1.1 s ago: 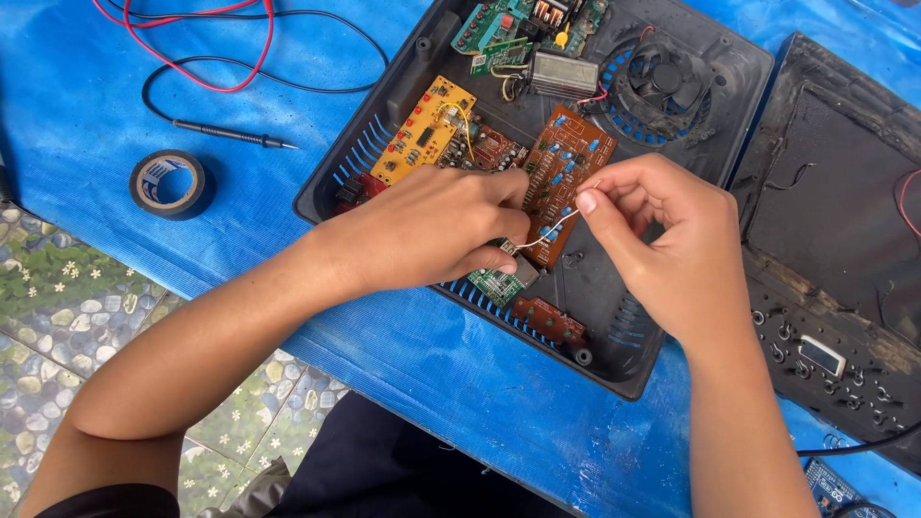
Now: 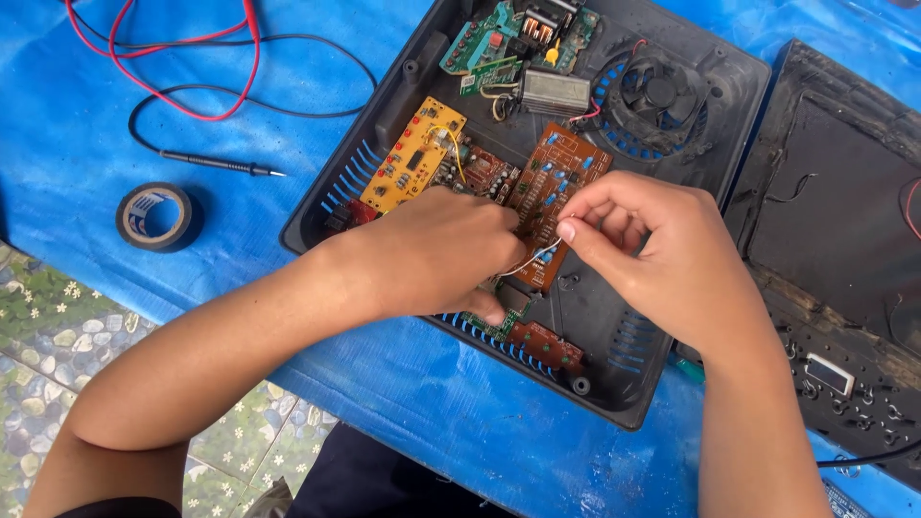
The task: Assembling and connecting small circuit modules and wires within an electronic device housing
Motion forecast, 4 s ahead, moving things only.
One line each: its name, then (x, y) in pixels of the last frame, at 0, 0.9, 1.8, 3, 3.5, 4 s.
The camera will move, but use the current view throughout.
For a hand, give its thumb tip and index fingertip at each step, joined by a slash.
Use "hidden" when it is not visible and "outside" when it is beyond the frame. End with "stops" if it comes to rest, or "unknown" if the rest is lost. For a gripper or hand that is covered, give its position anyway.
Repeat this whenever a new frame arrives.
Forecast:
short white wire: (532, 259) (532, 262) hidden (528, 262) (531, 266) (546, 281)
left hand: (493, 323)/(486, 265) (503, 263)/(478, 251) (529, 333)/(505, 326) (501, 234)/(483, 234) (487, 299)/(467, 270) (486, 299)/(468, 271)
right hand: (563, 229)/(562, 239) (569, 236)/(567, 244) (570, 230)/(566, 234) (557, 220)/(555, 223) (558, 227)/(561, 218) (575, 260)/(564, 269)

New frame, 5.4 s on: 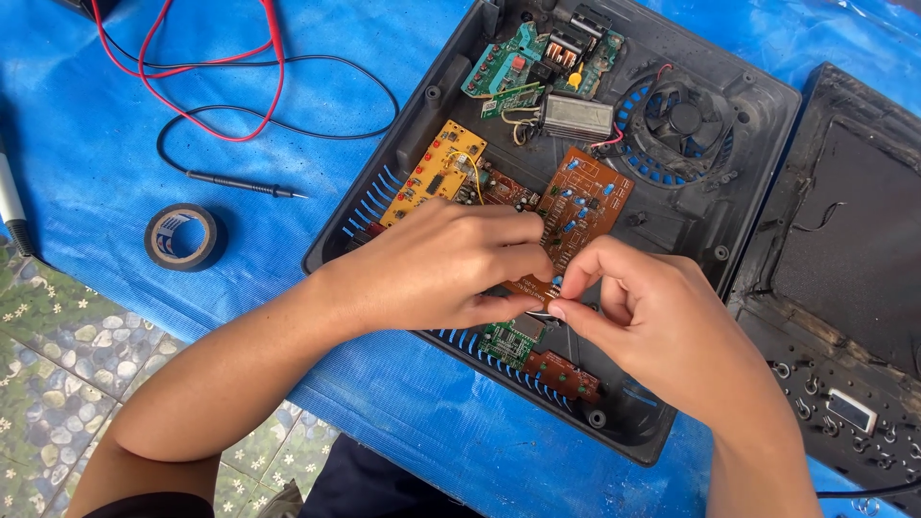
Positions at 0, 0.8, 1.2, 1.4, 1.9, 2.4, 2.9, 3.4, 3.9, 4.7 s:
short white wire: (544, 315) (543, 317) (545, 316) (550, 320) (551, 324) (549, 332) stops
left hand: (537, 301)/(532, 276) (536, 293)/(515, 285) (523, 242)/(523, 237) (526, 290)/(525, 235) (511, 313)/(527, 234) (516, 313)/(518, 267) (516, 314)/(509, 274) (515, 314)/(512, 273) (517, 315)/(530, 274) (525, 311)/(565, 263)
right hand: (558, 313)/(575, 312) (554, 310)/(554, 316) (562, 303)/(565, 308) (566, 305)/(570, 305) (574, 320)/(564, 307) (568, 326)/(563, 318) (556, 325)/(555, 321) (556, 322)/(541, 310) (557, 326)/(542, 317) (557, 327)/(551, 330)

